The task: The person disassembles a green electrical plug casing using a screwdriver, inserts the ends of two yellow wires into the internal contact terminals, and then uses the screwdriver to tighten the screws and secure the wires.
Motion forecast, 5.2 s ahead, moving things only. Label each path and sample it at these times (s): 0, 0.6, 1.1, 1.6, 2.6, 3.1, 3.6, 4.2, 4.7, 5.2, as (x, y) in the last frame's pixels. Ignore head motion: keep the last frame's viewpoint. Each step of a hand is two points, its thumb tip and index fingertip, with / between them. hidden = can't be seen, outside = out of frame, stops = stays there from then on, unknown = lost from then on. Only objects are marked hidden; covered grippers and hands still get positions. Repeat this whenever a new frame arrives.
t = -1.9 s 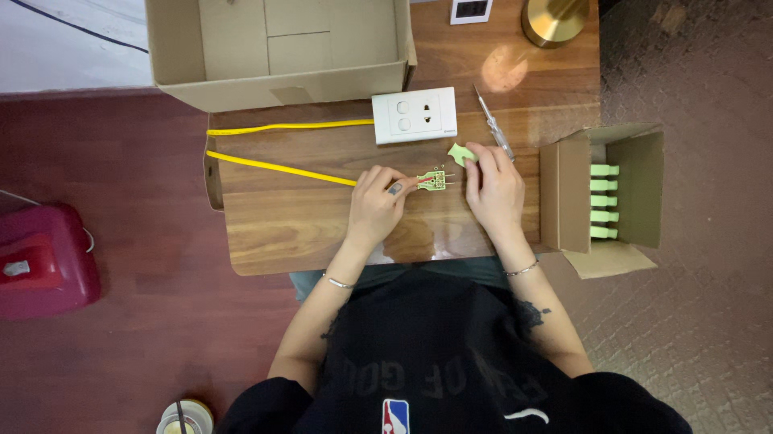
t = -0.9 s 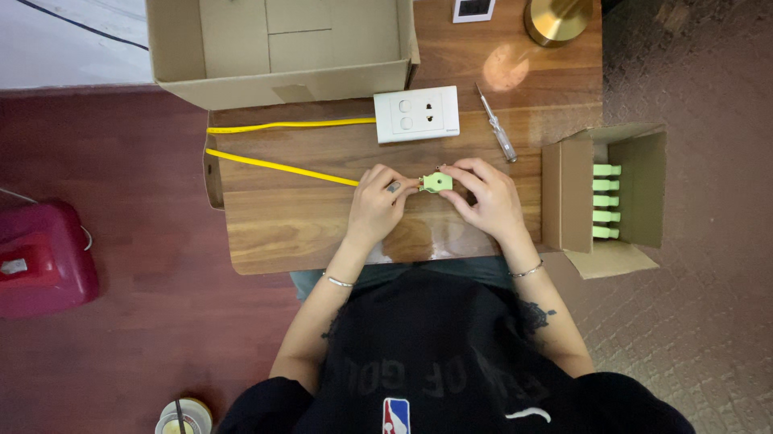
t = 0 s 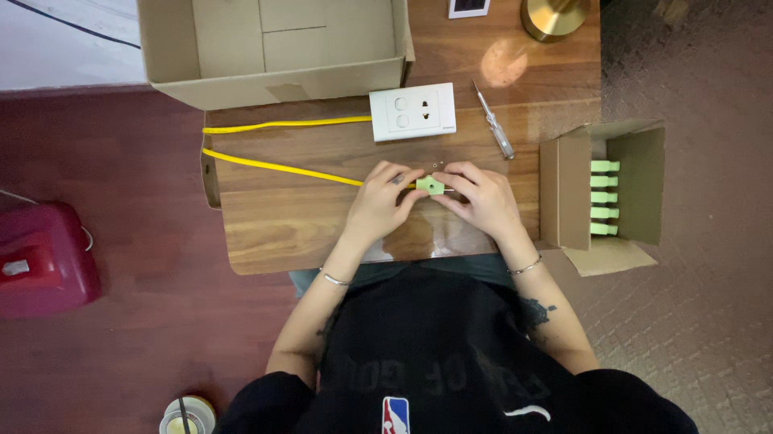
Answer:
left hand: (423, 191)/(423, 174) (428, 190)/(426, 185) (427, 187)/(430, 187) (422, 192)/(430, 189) (410, 170)/(413, 165) (413, 166)/(410, 163) (432, 186)/(432, 182) (429, 193)/(430, 188) (429, 194)/(428, 190) (419, 194)/(430, 188)

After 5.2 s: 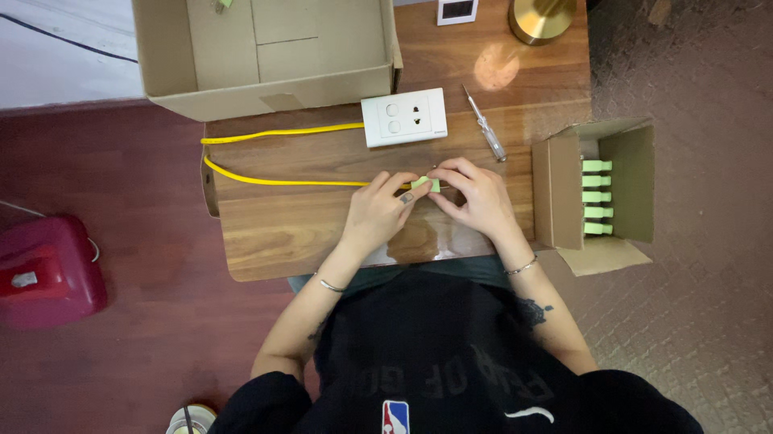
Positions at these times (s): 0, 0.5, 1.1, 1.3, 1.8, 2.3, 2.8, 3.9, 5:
green plug cover: (428, 184) (432, 188) (424, 161) stops
green plug body with prongs: (430, 186) (433, 189) (424, 160) stops
clear-handled screwdriver: (484, 124) (484, 124) (484, 124) (484, 124) (484, 124) (484, 124) (484, 124) (493, 156) (456, 180)
left hand: (412, 198)/(422, 192) (417, 197)/(425, 188) (420, 175)/(422, 164) (419, 170)/(422, 160) (421, 171)/(422, 162) (422, 172)/(424, 163) (424, 177)/(427, 165) (418, 170)/(420, 161) (419, 172)/(420, 163)
right hand: (432, 195)/(429, 177) (435, 198)/(434, 178) (442, 170)/(440, 162) (438, 170)/(437, 163) (443, 162)/(435, 160) (428, 163)/(428, 165) (426, 168)/(436, 162) (499, 166)/(504, 160) (462, 191)/(463, 180)

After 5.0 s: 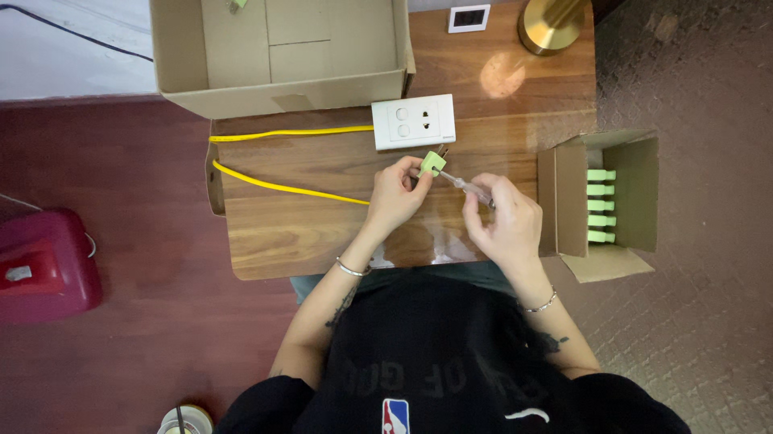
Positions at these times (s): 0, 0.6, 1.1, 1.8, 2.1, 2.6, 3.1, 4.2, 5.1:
right hand: (471, 197)/(472, 186) (467, 190)/(472, 175) (468, 198)/(468, 192) (470, 192)/(475, 184) (468, 187)/(469, 174) (470, 191)/(463, 171) (470, 193)/(466, 173) (471, 186)/(476, 179) (479, 198)/(472, 191)

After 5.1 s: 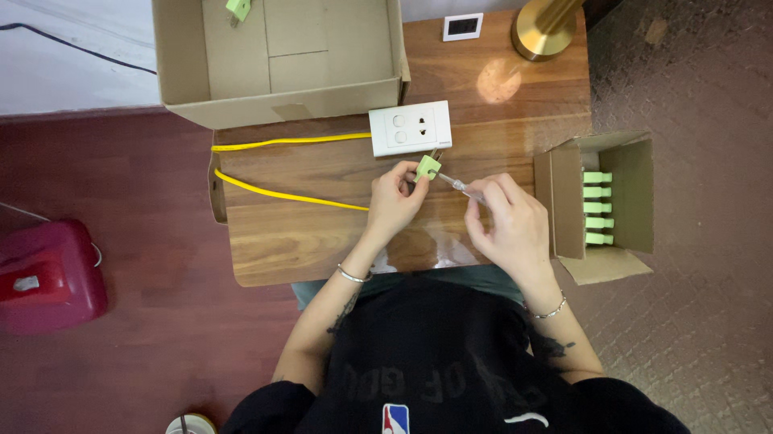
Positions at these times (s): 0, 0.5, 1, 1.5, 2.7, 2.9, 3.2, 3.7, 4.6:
clear-handled screwdriver: (463, 187) (461, 186) (461, 187) (463, 187) (460, 185) (473, 184) (491, 149) (486, 146) (483, 143)
right hand: (475, 203)/(468, 195) (470, 201)/(467, 196) (461, 191)/(475, 195) (469, 199)/(473, 193) (460, 191)/(470, 189) (480, 186)/(485, 183) (492, 166)/(501, 162) (483, 164)/(497, 160) (433, 158)/(426, 148)

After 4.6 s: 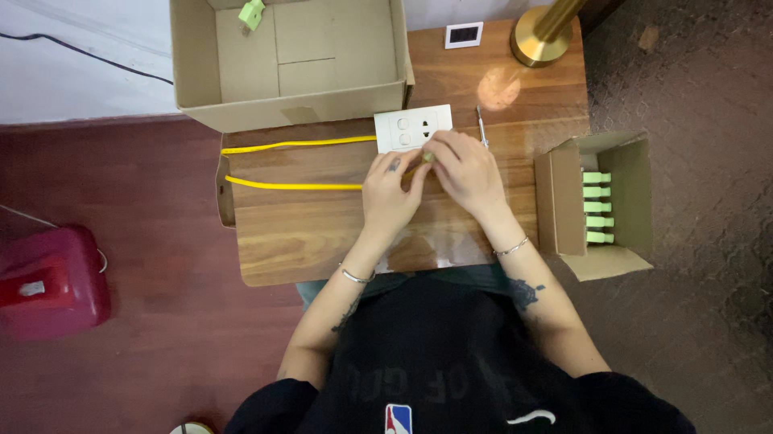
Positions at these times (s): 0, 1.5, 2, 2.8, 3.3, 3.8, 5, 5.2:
green plug cover: (428, 156) (427, 120) stops
green plug body with prongs: (428, 154) (427, 120) stops
yellow cable: (308, 187) (319, 144) stops
left hand: (427, 166)/(424, 156) (418, 146)/(400, 119) (415, 147)/(402, 124) (403, 136)/(393, 127) (397, 136)/(390, 125) (421, 149)/(395, 120) stops
right hand: (436, 158)/(428, 148) (419, 128)/(426, 112) stops

